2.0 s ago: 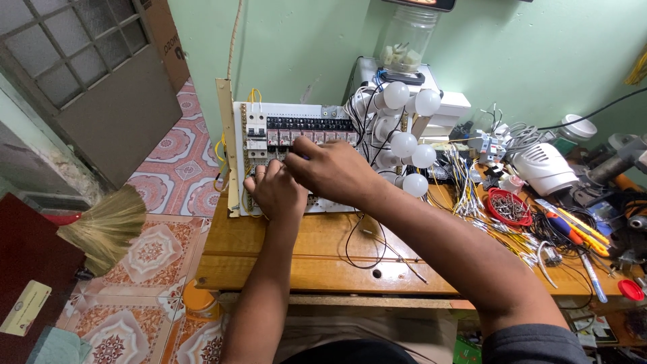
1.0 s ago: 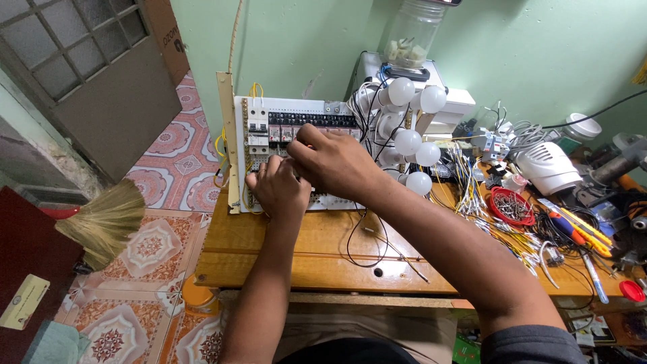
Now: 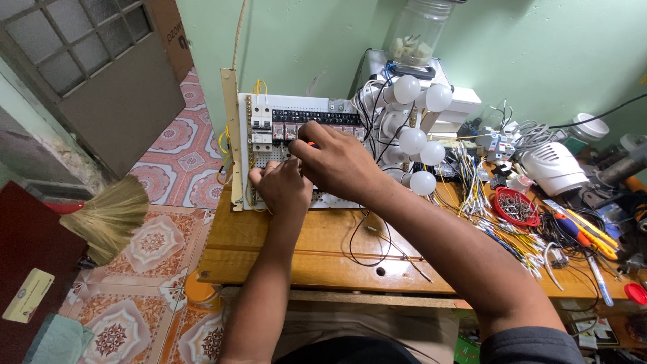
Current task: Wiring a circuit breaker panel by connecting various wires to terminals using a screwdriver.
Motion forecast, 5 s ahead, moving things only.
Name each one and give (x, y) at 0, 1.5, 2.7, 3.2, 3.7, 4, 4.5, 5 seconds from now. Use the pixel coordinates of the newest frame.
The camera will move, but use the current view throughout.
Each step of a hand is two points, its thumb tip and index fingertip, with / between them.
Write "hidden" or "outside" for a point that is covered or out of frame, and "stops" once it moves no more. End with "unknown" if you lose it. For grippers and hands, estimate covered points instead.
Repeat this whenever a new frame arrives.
orange and blue screwdriver: (309, 145) (366, 156) (479, 268) (479, 269) (477, 268) (477, 268) (495, 270) outside
right hand: (304, 156)/(298, 152) (384, 154)/(382, 152) (499, 269)/(502, 266) (497, 268)/(499, 265) (497, 268)/(498, 264) (498, 269)/(500, 266) (520, 269)/(531, 260) outside

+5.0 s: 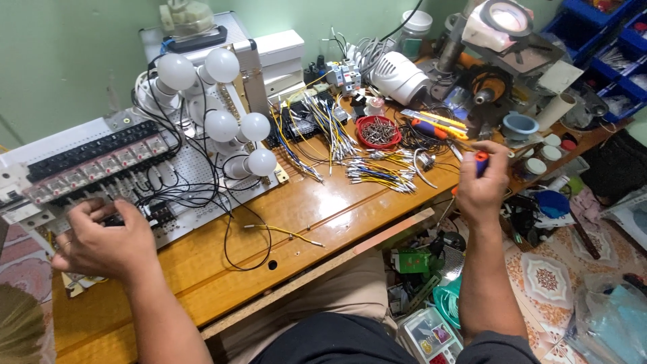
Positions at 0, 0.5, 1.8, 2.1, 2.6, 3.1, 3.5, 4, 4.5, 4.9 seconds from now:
orange and blue screwdriver: (479, 167) (412, 164) (377, 170) (390, 156) (318, 196) (250, 230) (256, 240) (259, 250) (263, 236) (268, 223)
short black wire with white ends: hidden hidden hidden hidden (297, 208) (217, 235) (216, 255) (223, 257) (224, 251) (229, 244)
left hand: (114, 201)/(98, 207) (116, 201)/(105, 209) (120, 204)/(101, 205) (118, 205)/(98, 205) (206, 209)/(199, 204) (208, 240)/(204, 233) (208, 258)/(211, 258) (221, 257)/(220, 252) (222, 254)/(217, 251) (220, 246)/(220, 246)
right hand: (468, 154)/(474, 147) (404, 175)/(397, 154) (379, 178)/(369, 161) (381, 159)/(373, 144) (292, 205)/(288, 179) (227, 240)/(222, 221) (225, 250)/(223, 247) (229, 262)/(226, 258) (233, 246)/(233, 243) (238, 234)/(237, 224)

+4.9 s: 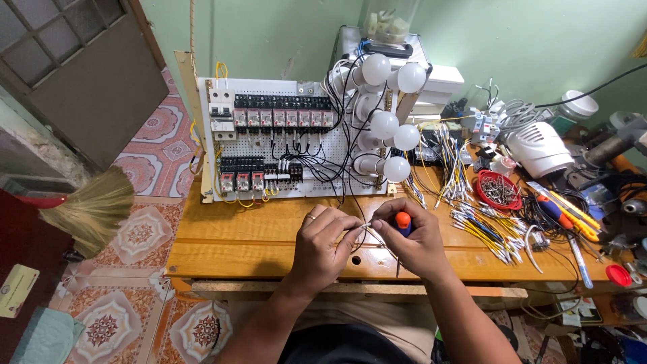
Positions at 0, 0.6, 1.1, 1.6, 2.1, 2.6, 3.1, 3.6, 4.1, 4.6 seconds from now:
orange and blue screwdriver: (402, 226) (403, 228) (413, 232) (439, 261) (435, 262) stops
short black wire with white ends: (365, 227) (366, 229) (337, 211) (264, 153) (268, 151) (268, 149) (266, 149) hidden hidden hidden
left hand: (362, 226)/(362, 226) (363, 228)/(360, 227) (337, 211)/(333, 214) (265, 151)/(261, 158) (267, 149)/(265, 156) (271, 147)/(265, 156) (269, 145)/(264, 140) (270, 146)/(271, 144) (272, 145)/(271, 141) (268, 144)/(264, 144)
right hand: (372, 223)/(375, 214) (374, 224)/(382, 219) (389, 226)/(390, 219) (438, 226)/(436, 223) (435, 230)/(435, 223) stops

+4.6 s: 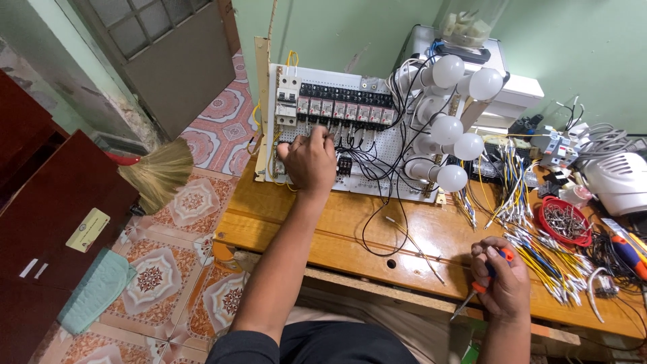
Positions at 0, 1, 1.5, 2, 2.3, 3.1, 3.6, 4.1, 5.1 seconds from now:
orange and blue screwdriver: (479, 286) (486, 282) (411, 177) (347, 128) (344, 133) hidden hidden (323, 126) (329, 117)
right hand: (488, 253)/(488, 244) (499, 258)/(491, 243) (415, 178)/(422, 155) (344, 131)/(346, 118) (337, 138)/(337, 125) (326, 138)/(320, 134) (325, 136)/(319, 130) (332, 126)/(332, 121) (331, 130)/(328, 125)

